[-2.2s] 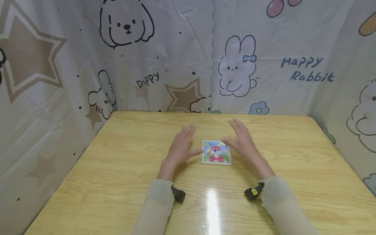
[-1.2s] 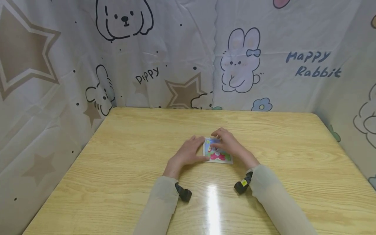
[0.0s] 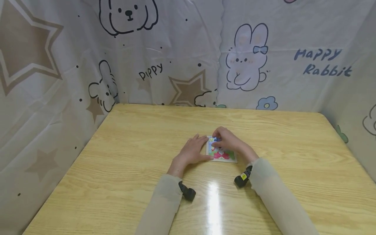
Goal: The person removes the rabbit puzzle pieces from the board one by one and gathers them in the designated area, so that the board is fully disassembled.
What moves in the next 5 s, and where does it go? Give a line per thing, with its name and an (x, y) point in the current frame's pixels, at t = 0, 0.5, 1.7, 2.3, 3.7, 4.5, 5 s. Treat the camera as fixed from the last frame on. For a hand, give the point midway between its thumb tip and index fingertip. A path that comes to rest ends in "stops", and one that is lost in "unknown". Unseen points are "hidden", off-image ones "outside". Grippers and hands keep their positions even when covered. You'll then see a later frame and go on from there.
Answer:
blue puzzle piece with yellow-green sun: (212, 140) (212, 140) (221, 140) (231, 140) (245, 143) (244, 143) hidden
right hand: (211, 140) (212, 139) (222, 138) (233, 139) (244, 141) (242, 140) (229, 139)

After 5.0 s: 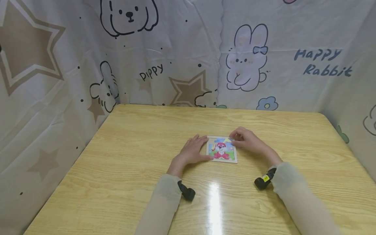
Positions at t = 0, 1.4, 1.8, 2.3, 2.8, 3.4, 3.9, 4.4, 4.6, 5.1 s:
blue puzzle piece with red patch: (220, 142) (220, 141) (220, 141) (220, 140) (221, 141) (221, 141) (225, 141) (233, 141) (237, 141) (245, 142)
right hand: (229, 139) (216, 141) (216, 140) (217, 140) (219, 139) (220, 137) (225, 137) (233, 137) (237, 137) (244, 138)

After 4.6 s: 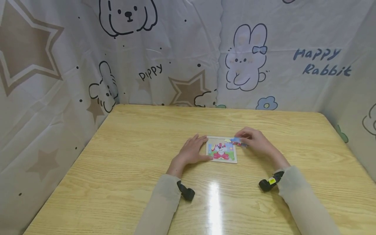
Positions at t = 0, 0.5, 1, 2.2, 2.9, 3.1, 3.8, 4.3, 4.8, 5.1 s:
blue puzzle piece with red patch: (236, 141) (244, 142) (252, 142) (256, 144) hidden hidden hidden hidden hidden hidden
right hand: (236, 137) (243, 138) (252, 139) (254, 141) (239, 140) (234, 140) (225, 143) (225, 143) (225, 141) (225, 140)

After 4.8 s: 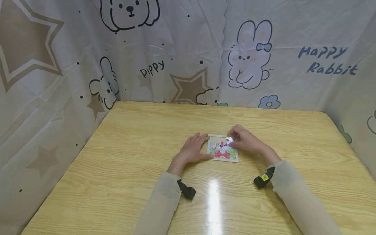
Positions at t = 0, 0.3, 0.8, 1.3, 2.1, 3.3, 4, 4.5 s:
blue puzzle piece with pale yellow patch: (230, 140) (230, 141) (230, 140) (234, 141) (249, 141) (271, 143) stops
right hand: (227, 140) (227, 139) (229, 136) (234, 135) (248, 136) (269, 138) stops

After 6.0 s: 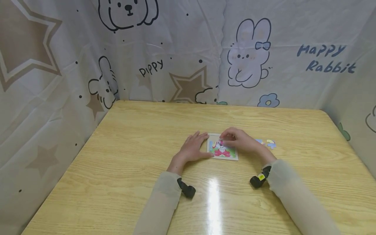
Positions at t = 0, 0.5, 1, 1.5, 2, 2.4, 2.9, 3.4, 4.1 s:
puzzle piece with drooping rabbit ear: (213, 145) (213, 145) (213, 145) (213, 145) (213, 144) (214, 144) (222, 143) (231, 145) (243, 148)
right hand: (221, 140) (212, 142) (212, 142) (213, 142) (212, 141) (213, 140) (222, 140) (231, 142) (242, 144)

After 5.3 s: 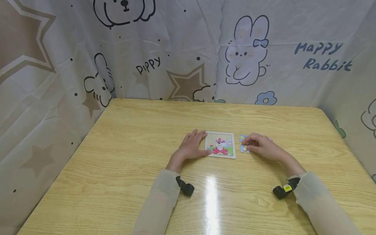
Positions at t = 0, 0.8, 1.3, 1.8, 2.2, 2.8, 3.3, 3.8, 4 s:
puzzle piece with rabbit face: (220, 143) (220, 143) (220, 143) (220, 143) (219, 142) (219, 141) (227, 141) (238, 142) (243, 143)
right hand: (242, 145) (223, 141) (219, 142) (219, 141) (218, 140) (218, 140) (227, 139) (237, 140) (242, 141)

